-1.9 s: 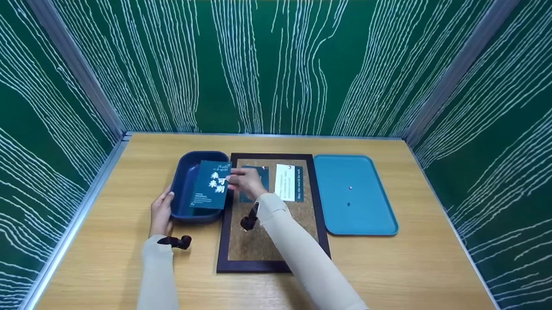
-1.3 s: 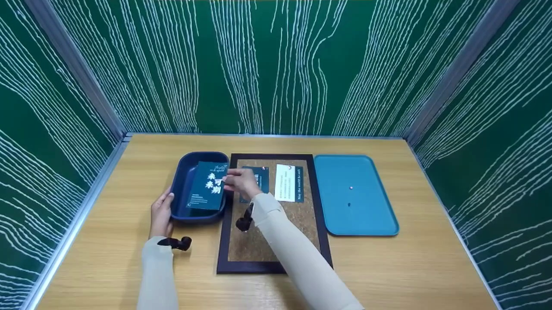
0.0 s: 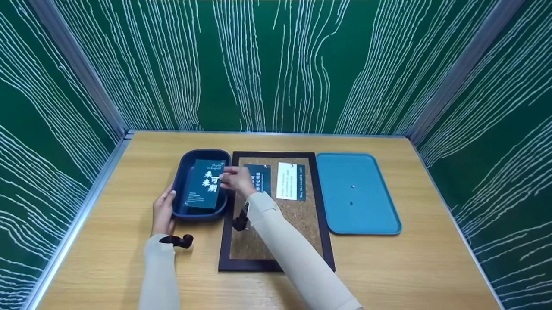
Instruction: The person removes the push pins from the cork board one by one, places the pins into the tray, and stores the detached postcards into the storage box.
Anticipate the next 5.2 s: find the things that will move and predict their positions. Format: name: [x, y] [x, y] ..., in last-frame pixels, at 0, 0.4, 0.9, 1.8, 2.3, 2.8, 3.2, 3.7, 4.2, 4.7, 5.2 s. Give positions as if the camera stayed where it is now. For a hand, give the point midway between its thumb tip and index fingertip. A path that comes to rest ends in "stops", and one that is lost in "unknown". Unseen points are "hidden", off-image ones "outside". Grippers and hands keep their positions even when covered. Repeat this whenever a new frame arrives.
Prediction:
dark teal postcard with large white Chinese characters: [205, 183] [205, 184] [204, 189] [205, 197] stops
left hand: [186, 186] [186, 185] [186, 186] [185, 185] [185, 185] [182, 183] [184, 172] [221, 157] [266, 158] [290, 171] [303, 177]
right hand: [232, 171] [232, 172] [230, 175] [231, 178] [235, 176] [249, 172] [263, 167] [283, 164] [299, 163] [307, 163] [308, 164]

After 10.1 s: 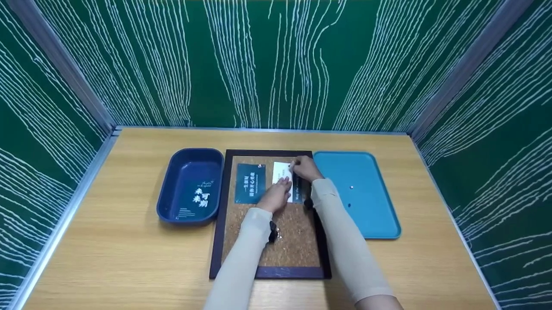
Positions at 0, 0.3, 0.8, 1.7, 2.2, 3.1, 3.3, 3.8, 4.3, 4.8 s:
small metallic push pin: [291, 166] [295, 166] [308, 166] [334, 168] [345, 172] [352, 175] [352, 175] [347, 181] stops
right hand: [302, 166] [307, 165] [318, 165] [346, 168] [358, 171] [365, 174] [366, 174] [367, 173] [364, 170] [353, 165]

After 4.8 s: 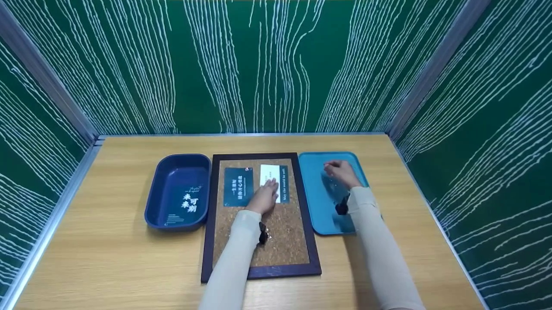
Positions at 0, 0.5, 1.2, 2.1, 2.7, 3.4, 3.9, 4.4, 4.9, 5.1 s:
right hand: [336, 163] [320, 163] [304, 168] [303, 170] [303, 170] [301, 172] [299, 172] [298, 174] stops

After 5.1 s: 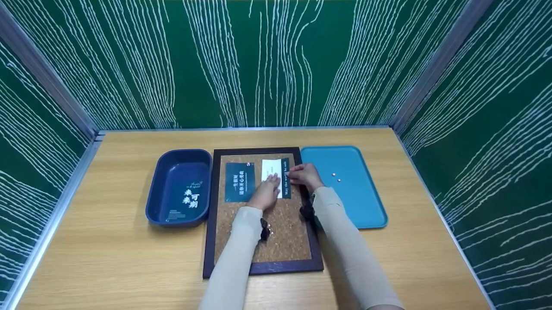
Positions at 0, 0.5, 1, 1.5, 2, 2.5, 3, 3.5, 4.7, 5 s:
left hand: [292, 181] [292, 181] [291, 181] [286, 169] [264, 156] [234, 154] [194, 159] [166, 173] [161, 187] [161, 187]

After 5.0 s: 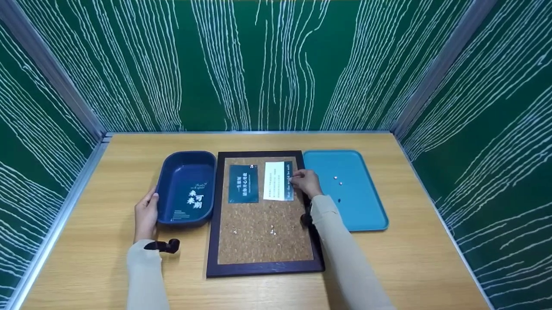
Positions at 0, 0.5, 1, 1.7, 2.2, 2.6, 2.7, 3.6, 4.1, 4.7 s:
white postcard with a teal stripe: [279, 181] [278, 181] [279, 181] [279, 177] [275, 173] [268, 169] [266, 168] [245, 168] [227, 170] [213, 173]
right hand: [302, 176] [302, 176] [302, 175] [304, 172] [300, 168] [293, 165] [292, 164] [272, 162] [253, 164] [241, 167]

